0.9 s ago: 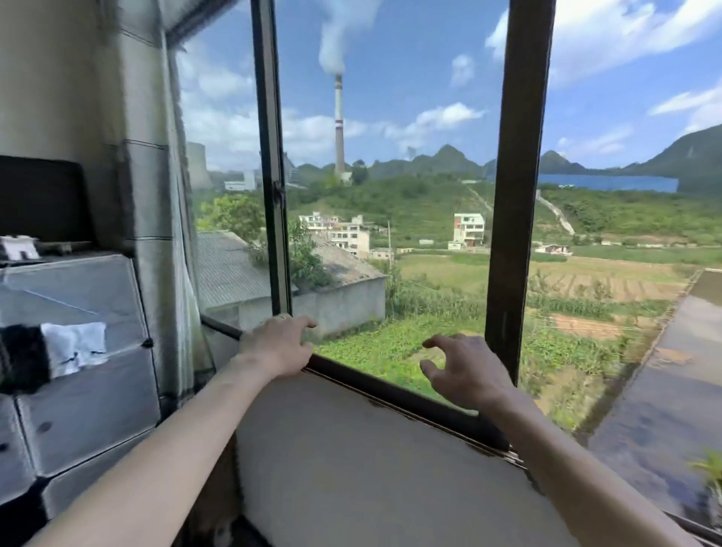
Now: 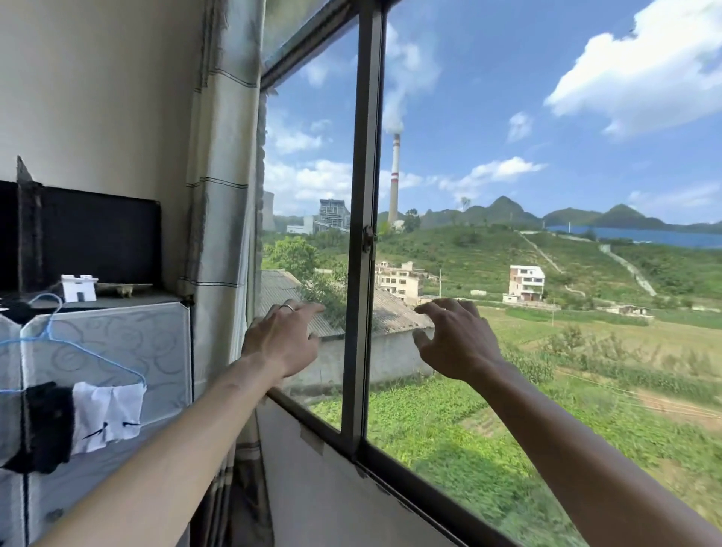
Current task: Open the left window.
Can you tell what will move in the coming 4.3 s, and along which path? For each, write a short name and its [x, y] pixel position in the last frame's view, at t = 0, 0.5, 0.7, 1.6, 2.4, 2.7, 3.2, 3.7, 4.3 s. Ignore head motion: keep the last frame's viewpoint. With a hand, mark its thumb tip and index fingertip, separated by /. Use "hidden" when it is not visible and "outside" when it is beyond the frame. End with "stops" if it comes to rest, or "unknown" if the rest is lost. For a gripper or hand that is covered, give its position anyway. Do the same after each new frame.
left hand: [314, 330]/[323, 300] [345, 276]/[346, 252] [361, 261]/[357, 231] [372, 261]/[368, 243] [365, 226]/[365, 225] [375, 225]/[376, 215] [376, 266]/[377, 240] [455, 411]/[468, 397] outside
right hand: [413, 331]/[415, 303] [394, 277]/[398, 255] [392, 261]/[396, 235] [398, 265]/[405, 235] [400, 265]/[406, 236] [400, 265]/[405, 236] [399, 267]/[401, 238] [483, 434]/[485, 422] unknown

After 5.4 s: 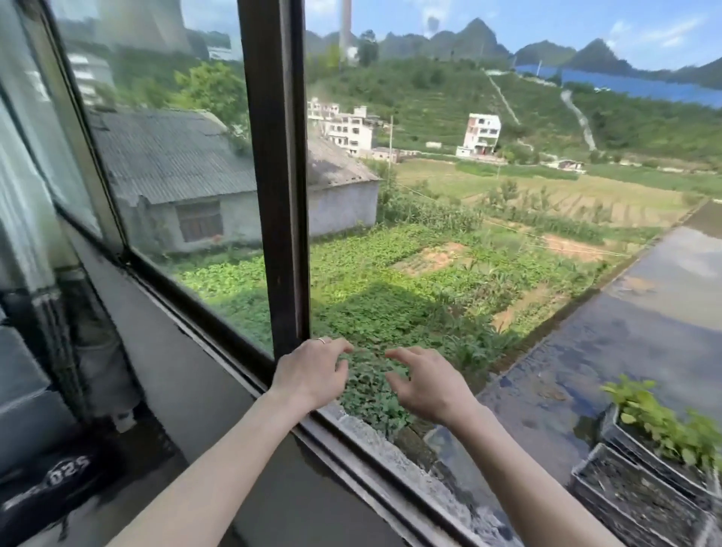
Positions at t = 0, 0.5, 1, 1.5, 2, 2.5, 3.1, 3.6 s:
dark-framed sliding glass window pane: [186, 124] [185, 65] [168, 55] [115, 62] [83, 62] [66, 58] [28, 45] [25, 56]
left hand: [347, 352]/[354, 340] [312, 243]/[262, 200] [282, 225]/[247, 192] [200, 192]/[175, 169] [148, 171]/[127, 151] [120, 161]/[87, 129] [99, 150]/[45, 124] [92, 148]/[61, 136]
right hand: [386, 368]/[383, 349] [306, 294]/[302, 275] [283, 269]/[274, 251] [212, 230]/[205, 221] [162, 204]/[161, 199] [133, 189]/[128, 188] [115, 179]/[111, 179] [112, 177]/[110, 181]

